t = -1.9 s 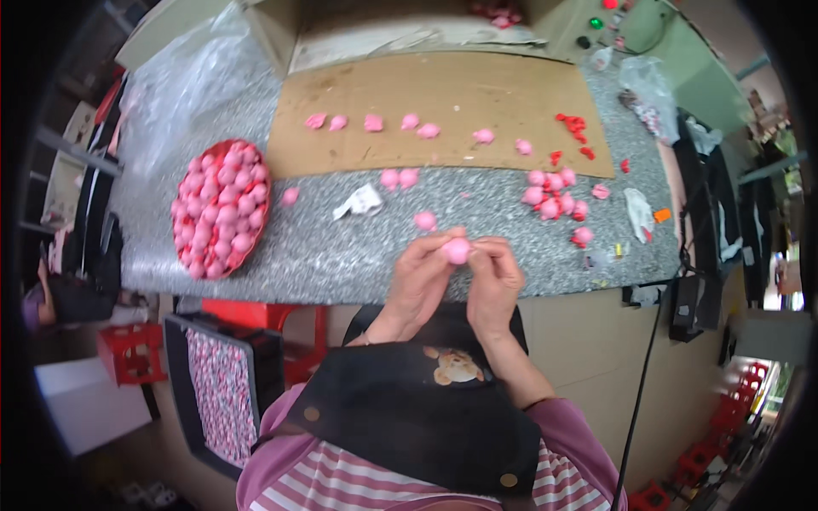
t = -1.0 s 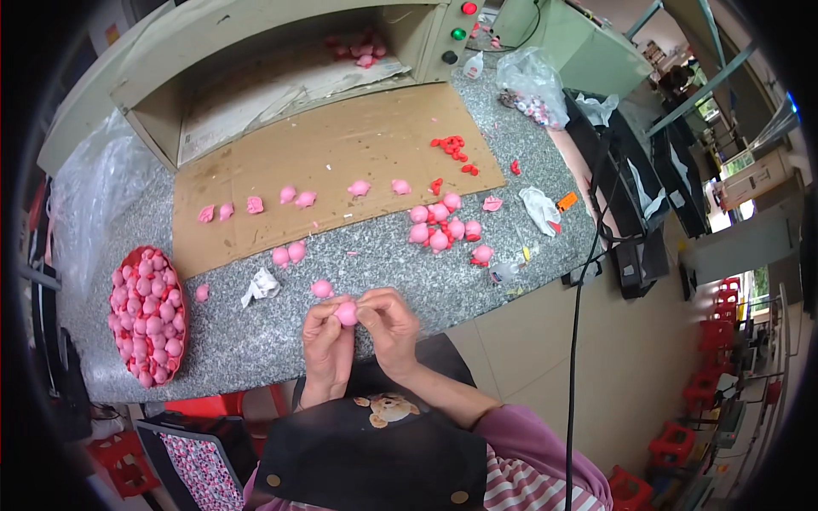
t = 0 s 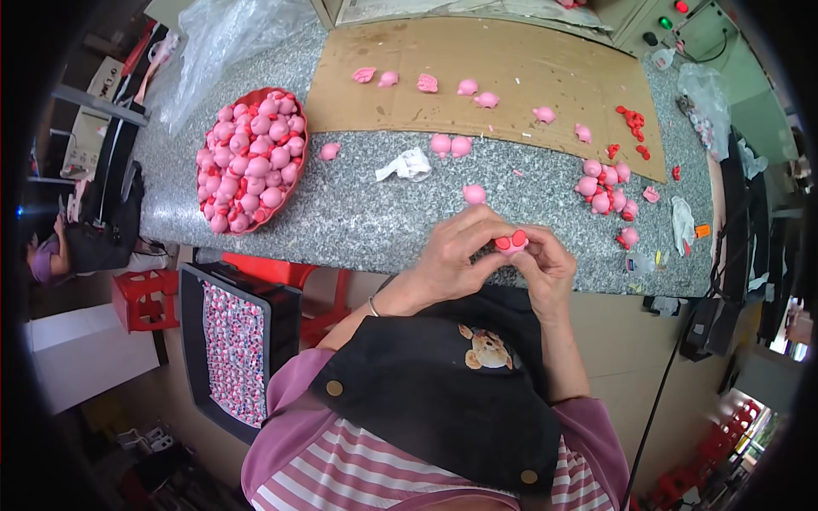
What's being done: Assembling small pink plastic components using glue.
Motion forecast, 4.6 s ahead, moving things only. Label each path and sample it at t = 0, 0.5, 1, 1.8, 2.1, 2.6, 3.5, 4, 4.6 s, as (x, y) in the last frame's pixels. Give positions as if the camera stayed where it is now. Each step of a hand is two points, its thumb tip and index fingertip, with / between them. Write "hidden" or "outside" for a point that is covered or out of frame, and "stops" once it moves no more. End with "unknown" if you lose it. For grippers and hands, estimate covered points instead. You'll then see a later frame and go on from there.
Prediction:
pink round toy with red feet: (511, 243) (501, 240) (489, 242) (536, 225) (519, 224) (504, 220) (476, 222) hidden hidden
left hand: (510, 254)/(514, 234) (502, 258)/(503, 236) (489, 259)/(490, 234) (517, 234)/(518, 219) (505, 237)/(509, 222) (493, 231)/(495, 216) (474, 233)/(473, 211) (225, 153)/(224, 141) (318, 145)/(317, 128)
right hand: (511, 254)/(514, 231) (507, 251)/(509, 233) (506, 247)/(506, 245) (534, 234)/(536, 206) (525, 236)/(520, 207) (504, 232)/(508, 203) (475, 240)/(504, 193) (574, 295)/(589, 291) (617, 269)/(644, 258)

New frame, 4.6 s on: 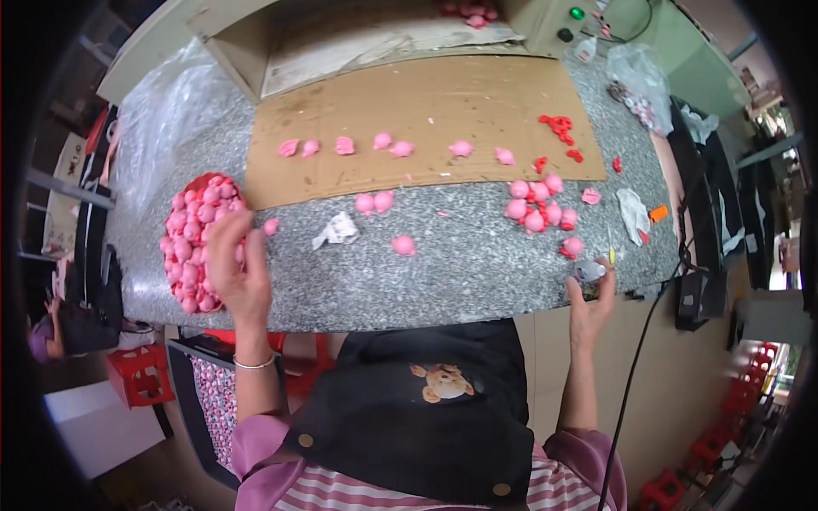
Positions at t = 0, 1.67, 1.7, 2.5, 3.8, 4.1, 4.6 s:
pink plastic shell piece: (505, 156) hidden hidden (494, 178) hidden (464, 242) hidden
pink plastic shell piece: (404, 245) (404, 245) (404, 245) (404, 245) hidden (302, 217) hidden
left hand: (252, 233)/(247, 218) (547, 163)/(549, 159) (549, 161)/(551, 158) (490, 157)/(499, 149) (413, 256)/(418, 245) (288, 207)/(303, 205) (370, 215)/(365, 211)
right hand: (572, 281)/(600, 262) (554, 266)/(574, 242) (557, 269)/(574, 248) (572, 275)/(584, 262) (498, 275)/(487, 261) (474, 224)/(462, 225) (391, 217)/(393, 207)

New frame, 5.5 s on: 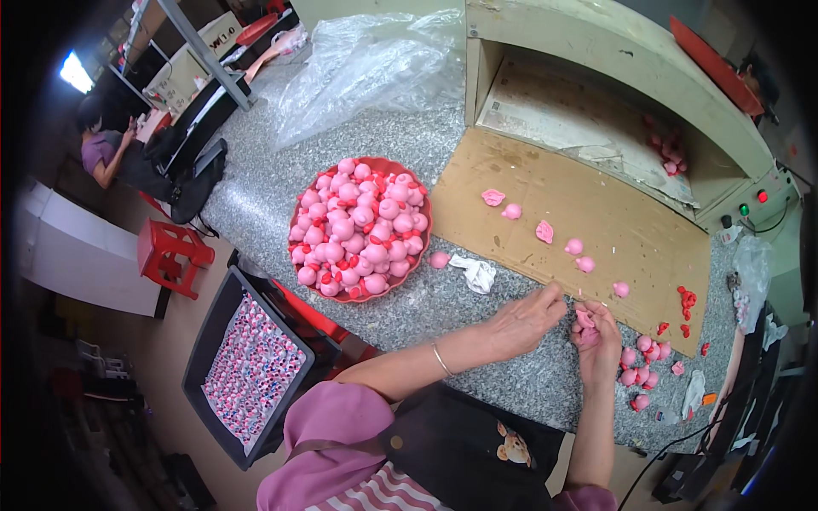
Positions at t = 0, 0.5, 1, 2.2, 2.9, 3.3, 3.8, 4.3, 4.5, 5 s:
pink plastic shell piece: (492, 197) (492, 197) (492, 197) (492, 197) (492, 197) (492, 197) (492, 197) (492, 197) (492, 197) (502, 231)
bunch of pink plastic shells: (585, 328) (573, 339) (559, 350) (584, 375) (588, 384) (589, 385) (598, 354) (593, 335) (590, 327) (585, 326)
left hand: (549, 323)/(559, 312) (597, 338)/(608, 313) (504, 217)/(510, 210) (581, 250)/(574, 239) (587, 257)/(581, 248) (613, 291)/(618, 279) (619, 275)/(618, 275) (623, 339)/(630, 315) (569, 248)/(582, 224) (457, 213)/(466, 207)
right hand: (601, 312)/(590, 306) (606, 311)/(588, 294) (585, 326)/(570, 320) (609, 354)/(599, 346) (611, 363)/(602, 356) (613, 365)/(606, 358) (626, 340)/(616, 326) (620, 321)/(613, 301) (616, 317)/(607, 298) (610, 313)/(600, 296)

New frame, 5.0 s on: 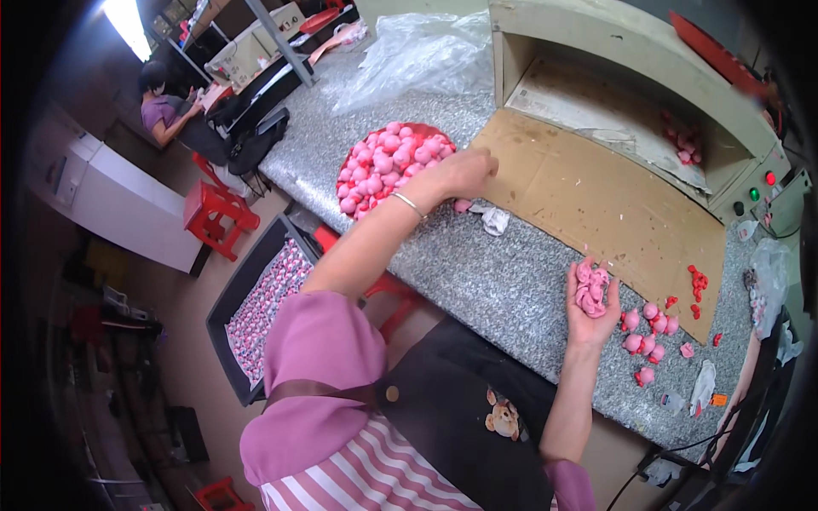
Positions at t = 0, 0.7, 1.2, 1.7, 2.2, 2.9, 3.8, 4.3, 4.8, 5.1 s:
pink plastic shell piece: (507, 179) (518, 227) hidden hidden hidden hidden hidden hidden hidden hidden
bunch of pink plastic shells: (591, 289) (566, 285) (543, 259) (561, 252) (569, 233) (566, 236) (537, 51) hidden hidden hidden
left hand: (478, 175)/(486, 172) (509, 225)/(519, 210) (535, 232)/(563, 242) (553, 226)/(578, 231) (561, 201)/(583, 206) (555, 202)/(572, 205) (521, 30)/(529, 32) outside outside outside
right hand: (615, 278)/(605, 260) (595, 275)/(583, 255) (549, 266)/(565, 243) (593, 273)/(622, 250) (680, 351)/(687, 338) (585, 230)/(590, 211) (639, 109)/(638, 103) outside (622, 55)/(628, 43) (604, 329)/(618, 313)

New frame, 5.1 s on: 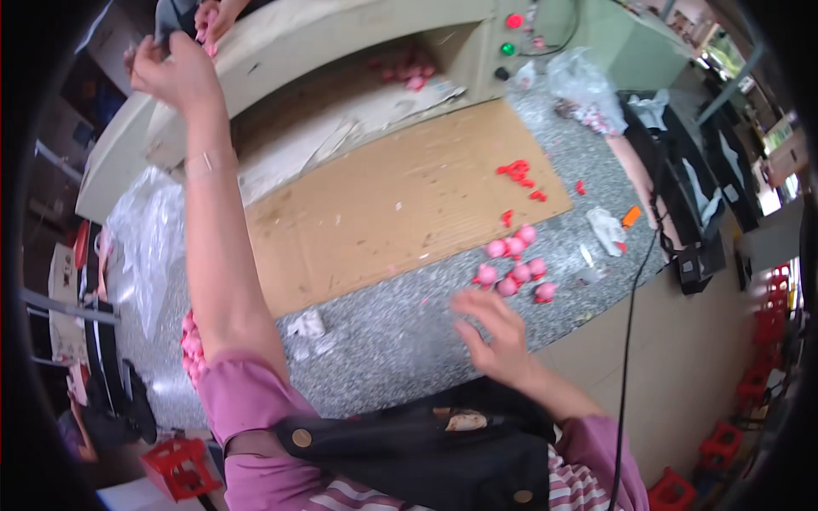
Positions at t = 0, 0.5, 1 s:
left hand: (180, 32)/(165, 34) (525, 205)/(523, 163) (521, 178)/(511, 173)
right hand: (460, 324)/(458, 306) (563, 354)/(566, 345) (651, 286)/(640, 262)

